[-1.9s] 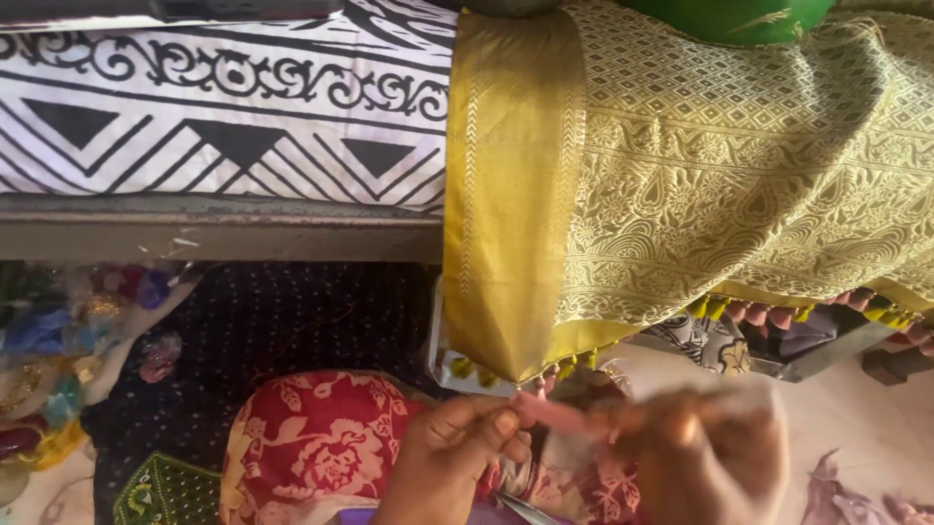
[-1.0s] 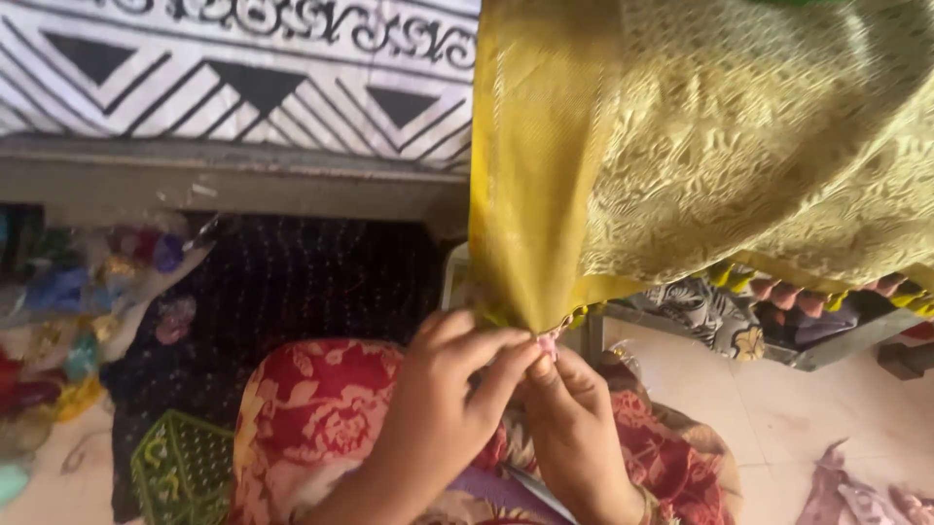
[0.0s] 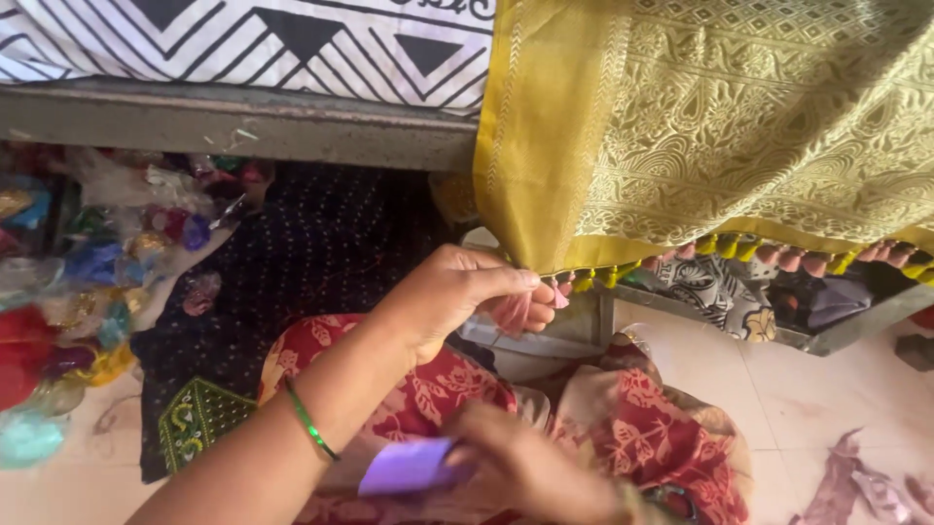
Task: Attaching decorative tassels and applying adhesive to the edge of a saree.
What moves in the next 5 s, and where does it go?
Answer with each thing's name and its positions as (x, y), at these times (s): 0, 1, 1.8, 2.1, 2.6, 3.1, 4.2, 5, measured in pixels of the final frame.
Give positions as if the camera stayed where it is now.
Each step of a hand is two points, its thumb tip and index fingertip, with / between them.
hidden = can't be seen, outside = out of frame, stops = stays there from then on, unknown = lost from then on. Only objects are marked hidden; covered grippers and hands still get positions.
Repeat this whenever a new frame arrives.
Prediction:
gold brocade saree: (693, 117) (690, 112) (715, 99) (700, 100) (710, 101) (699, 77) (707, 96) (702, 100)
purple comb: (416, 465) (510, 473) (509, 452) stops
pink thread tassel: (514, 309) (512, 301) (535, 309) (530, 318) (515, 297) (510, 303) (529, 301) (525, 305)
thin gold tying thread: hidden hidden hidden hidden outside (840, 101) (646, 319) (544, 367)
left hand: (530, 274)/(549, 296) (515, 289)/(522, 300) (540, 308)/(549, 296) (532, 294)/(542, 289) (518, 285)/(524, 290) (510, 281)/(527, 287) (525, 290)/(544, 294) (517, 287)/(535, 296)
right hand: (465, 474)/(446, 448) (484, 484)/(483, 466) (543, 307)/(509, 313) (535, 324)/(519, 338) outside (805, 50)/(785, 66) (697, 383)/(679, 373) (616, 418)/(602, 391)

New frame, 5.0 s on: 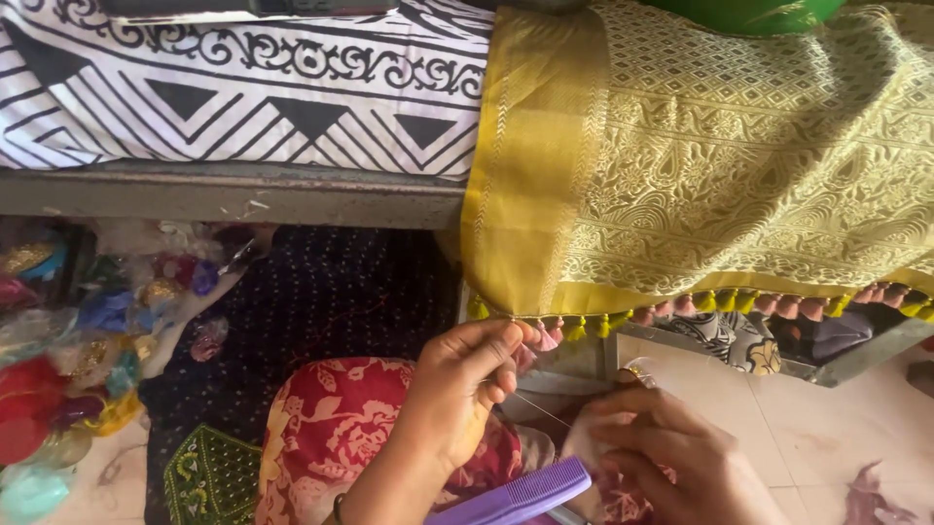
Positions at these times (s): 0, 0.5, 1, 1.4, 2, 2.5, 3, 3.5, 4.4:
gold brocade saree: (679, 163) (690, 162) (685, 163) (677, 158) (690, 171) (691, 180) (707, 183) (691, 176) (708, 178)
pink thread tassel: (522, 350) (527, 351) (527, 353) (528, 354) (522, 359) (514, 366) (509, 363) (504, 359) hidden
thin gold tying thread: (543, 410) (535, 408) (527, 406) (521, 405) hidden hidden hidden hidden hidden
left hand: (515, 332)/(532, 341) (517, 333)/(535, 346) (527, 351)/(544, 347) (522, 338)/(538, 349) (514, 343)/(531, 354) (511, 357)/(527, 357) (493, 350)/(494, 330) (493, 358)/(502, 353) (495, 354)/(493, 336)
right hand: (614, 460)/(600, 433) (874, 460)/(847, 478) (524, 443)/(495, 378) (577, 473)/(569, 413) (607, 416)/(595, 393) (528, 347)/(516, 340) (506, 318)/(483, 305) (522, 369)/(513, 329) (500, 319)/(493, 311)

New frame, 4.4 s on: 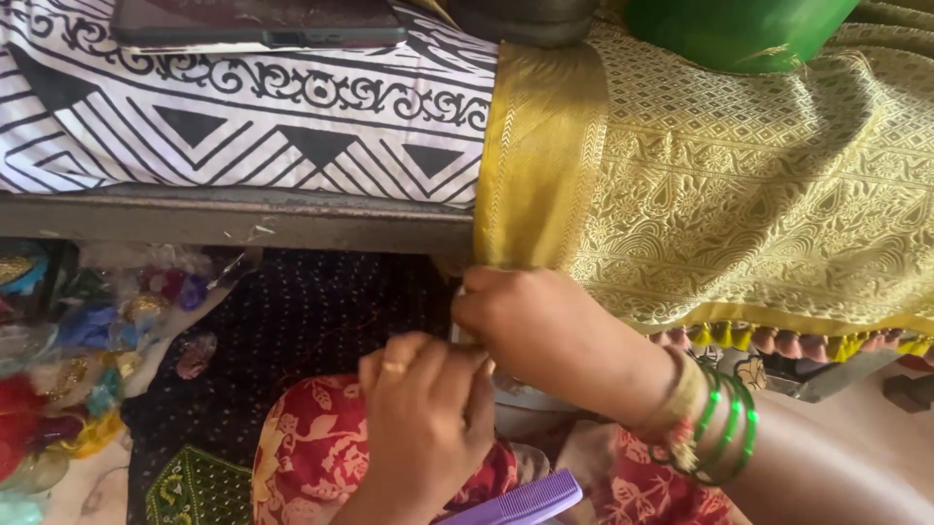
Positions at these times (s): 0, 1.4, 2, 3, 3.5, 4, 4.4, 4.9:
gold brocade saree: (686, 201) (665, 182) (658, 186) (649, 184) (649, 186) (648, 186) (655, 193) (648, 176)
pink thread tassel: hidden (497, 364) (505, 375) (504, 370) (509, 367) (515, 365) (519, 363) (506, 363)
left hand: (485, 372)/(483, 355) (490, 368)/(493, 362) (490, 354)/(483, 371) (508, 378)/(507, 367) (501, 370)/(501, 368) (506, 370)/(501, 369) (497, 393)/(500, 391) (517, 400)/(513, 383)
right hand: (489, 337)/(482, 329) (525, 356)/(523, 352) (516, 360)/(505, 367) (537, 384)/(525, 373) (516, 364)/(511, 314) (521, 363)/(514, 347) (533, 353)/(526, 344) (521, 379)/(515, 380)

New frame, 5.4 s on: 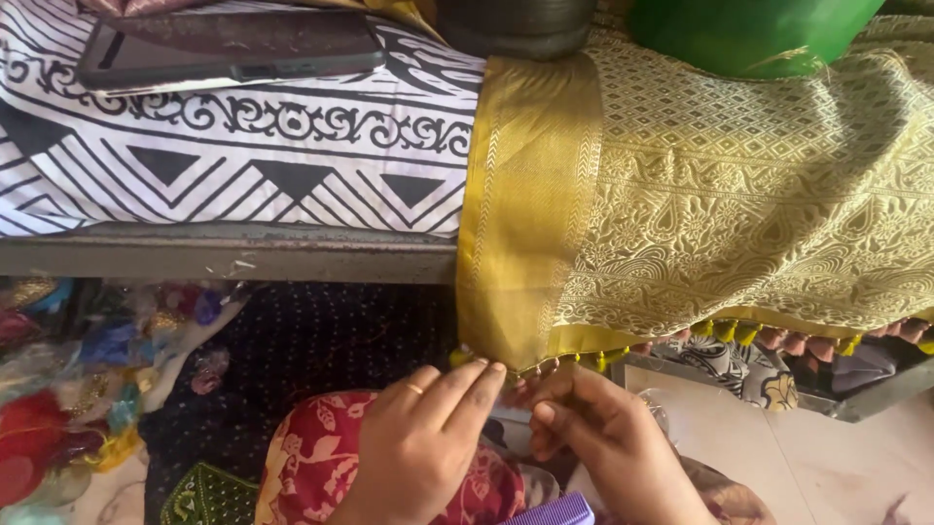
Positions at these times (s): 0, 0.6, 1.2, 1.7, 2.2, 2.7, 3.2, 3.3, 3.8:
gold brocade saree: (679, 204) (672, 209) (669, 208) (669, 206) (670, 206) (668, 207) (658, 205) (662, 204) (666, 206)
left hand: (485, 396)/(493, 360) (488, 394)/(494, 363) (484, 367)/(477, 373) (528, 407)/(527, 393) (512, 397)/(510, 397) (503, 402)/(498, 381) (527, 407)/(519, 399) (524, 406)/(520, 399) (503, 381)/(498, 381)
right hand: (542, 414)/(531, 407) (541, 408)/(534, 395) (550, 398)/(518, 386) (554, 412)/(543, 393) (545, 394)/(545, 323) (526, 401)/(510, 367) (558, 404)/(554, 387) (577, 386)/(579, 372) (575, 406)/(572, 395)

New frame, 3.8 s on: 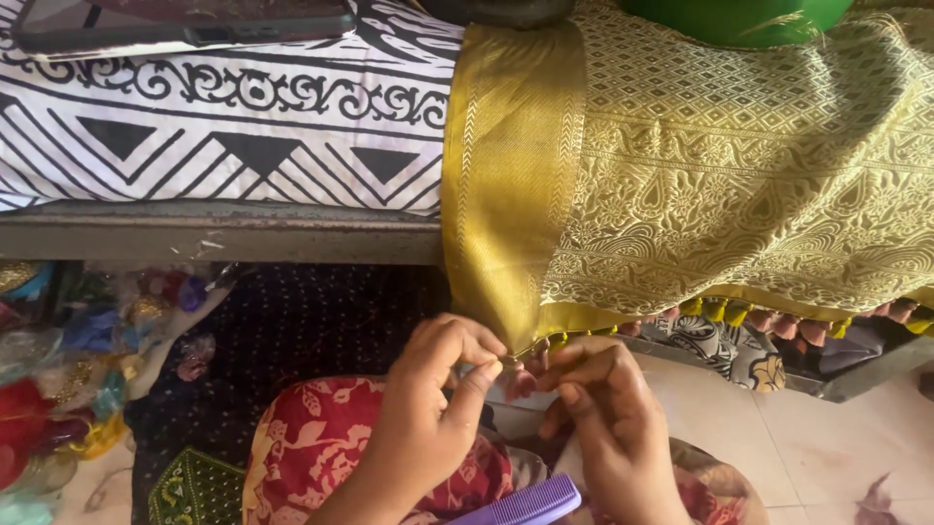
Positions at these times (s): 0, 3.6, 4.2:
gold brocade saree: (664, 178) (690, 162) (721, 172)
black-handled scissors: hidden (668, 425) (610, 379)
pink thread tassel: (518, 382) (489, 328) (492, 330)
left hand: (491, 364)/(487, 363) (497, 319)/(510, 316) (494, 340)/(507, 346)
right hand: (566, 387)/(564, 376) outside/(744, 501) (648, 469)/(668, 418)

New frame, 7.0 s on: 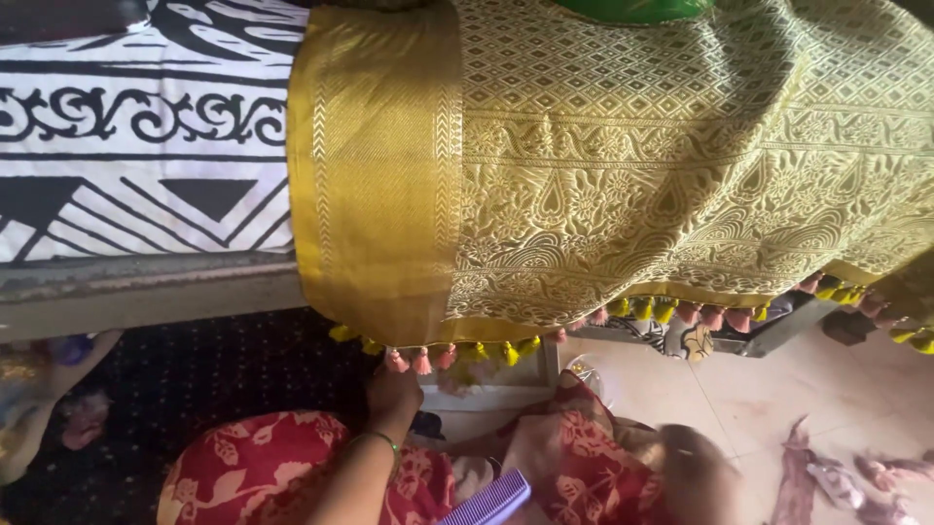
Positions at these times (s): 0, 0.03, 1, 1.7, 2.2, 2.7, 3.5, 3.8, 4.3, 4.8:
gold brocade saree: (613, 182) (613, 182) (507, 166) (585, 173) (584, 173) stops
maroon and yellow glue tube: hidden hidden hidden (534, 418) (510, 410) (496, 403) (486, 407) (448, 421) (518, 413) (481, 457)
left hand: (417, 369)/(411, 354) (420, 368)/(415, 352) (241, 361)/(287, 331) (412, 407)/(420, 381) (409, 410)/(430, 384) (414, 421)/(435, 382) (387, 433)/(417, 374) (386, 430)/(424, 370) (411, 421)/(426, 381) (415, 425)/(426, 388)
right hand: (669, 442)/(661, 432) (653, 441)/(641, 427) (739, 384)/(748, 365) (545, 451)/(542, 398) (513, 432)/(519, 379) (501, 418)/(503, 376) (490, 419)/(497, 381) (448, 433)/(453, 399) (523, 422)/(516, 379) (469, 473)/(465, 440)

